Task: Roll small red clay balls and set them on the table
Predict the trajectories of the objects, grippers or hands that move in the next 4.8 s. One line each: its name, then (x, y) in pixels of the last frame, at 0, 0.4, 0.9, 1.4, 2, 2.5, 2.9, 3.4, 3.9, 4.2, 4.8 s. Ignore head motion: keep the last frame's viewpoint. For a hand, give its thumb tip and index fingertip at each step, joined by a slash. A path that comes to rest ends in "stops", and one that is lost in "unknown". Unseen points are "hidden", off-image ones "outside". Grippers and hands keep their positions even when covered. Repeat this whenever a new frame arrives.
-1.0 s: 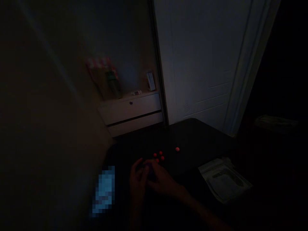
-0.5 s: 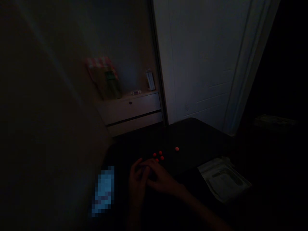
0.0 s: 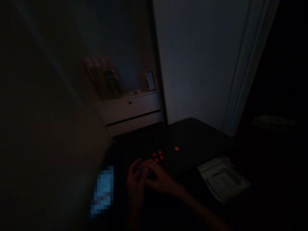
left hand: (147, 168)/(138, 160) (147, 167)/(138, 160) (146, 166)/(139, 160) (147, 167)/(144, 162) (149, 167)/(149, 164) (149, 167)/(149, 164) (149, 167)/(149, 164) (149, 167)/(149, 165) (149, 166)/(149, 165) (146, 166)/(148, 165) (145, 165)/(147, 164)
right hand: (142, 180)/(138, 169) (141, 183)/(138, 170) (143, 182)/(140, 161) (145, 175)/(141, 162) (144, 181)/(140, 167) (143, 182)/(141, 169) (143, 180)/(141, 169) (145, 179)/(141, 168) (143, 180)/(141, 169) (145, 176)/(144, 166) (146, 177)/(143, 161)

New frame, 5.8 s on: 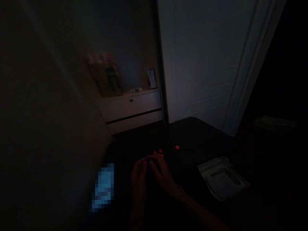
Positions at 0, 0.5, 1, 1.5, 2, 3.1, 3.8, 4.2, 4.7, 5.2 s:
right hand: (151, 163)/(147, 159) (148, 167)/(145, 158) (149, 165)/(149, 160) (148, 167)/(145, 159) (150, 165)/(147, 160) (150, 164)/(147, 158) (147, 168)/(144, 157) (149, 166)/(144, 160) stops

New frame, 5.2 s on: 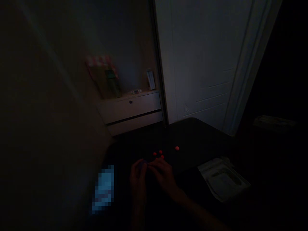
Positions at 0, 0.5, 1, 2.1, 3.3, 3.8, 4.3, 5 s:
right hand: (150, 166)/(146, 166) (149, 167)/(147, 167) (150, 166)/(147, 168) (151, 163)/(149, 166) (152, 167)/(148, 162) (151, 167)/(147, 162) (148, 174)/(146, 160) (147, 174)/(145, 165)

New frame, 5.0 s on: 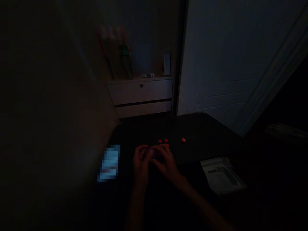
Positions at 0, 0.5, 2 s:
left hand: (152, 150)/(146, 147) (153, 150)/(149, 145) (152, 150)/(154, 150)

